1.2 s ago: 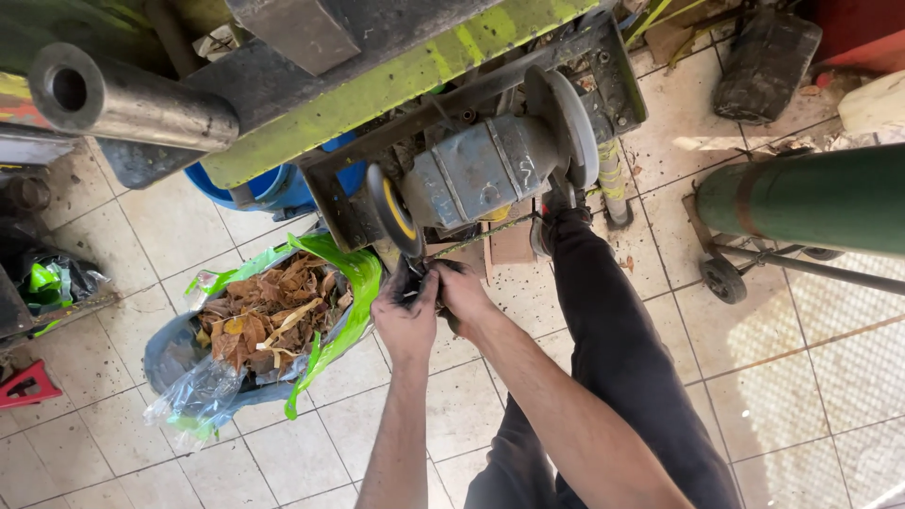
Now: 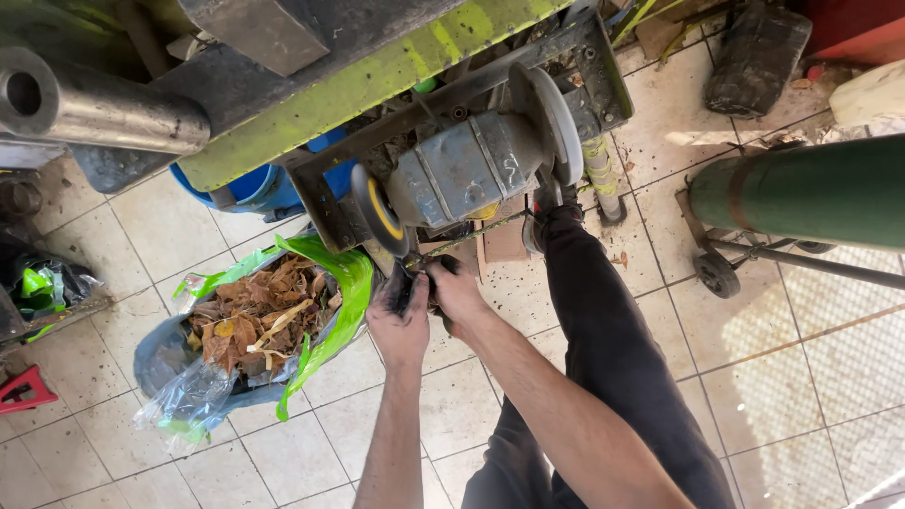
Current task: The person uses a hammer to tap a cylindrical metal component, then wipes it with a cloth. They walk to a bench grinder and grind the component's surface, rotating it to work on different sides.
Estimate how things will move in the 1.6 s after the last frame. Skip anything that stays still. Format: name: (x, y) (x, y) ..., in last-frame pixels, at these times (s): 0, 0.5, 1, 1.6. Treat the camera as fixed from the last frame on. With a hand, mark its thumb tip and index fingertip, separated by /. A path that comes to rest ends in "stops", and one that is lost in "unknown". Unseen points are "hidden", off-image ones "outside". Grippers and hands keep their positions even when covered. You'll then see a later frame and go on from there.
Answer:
left hand: (428, 276)/(413, 269) (432, 288)/(413, 281) (421, 271)/(413, 268) (444, 277)/(432, 272)
right hand: (428, 264)/(425, 266) (427, 259)/(421, 271) (417, 266)/(409, 278) (437, 267)/(427, 275)

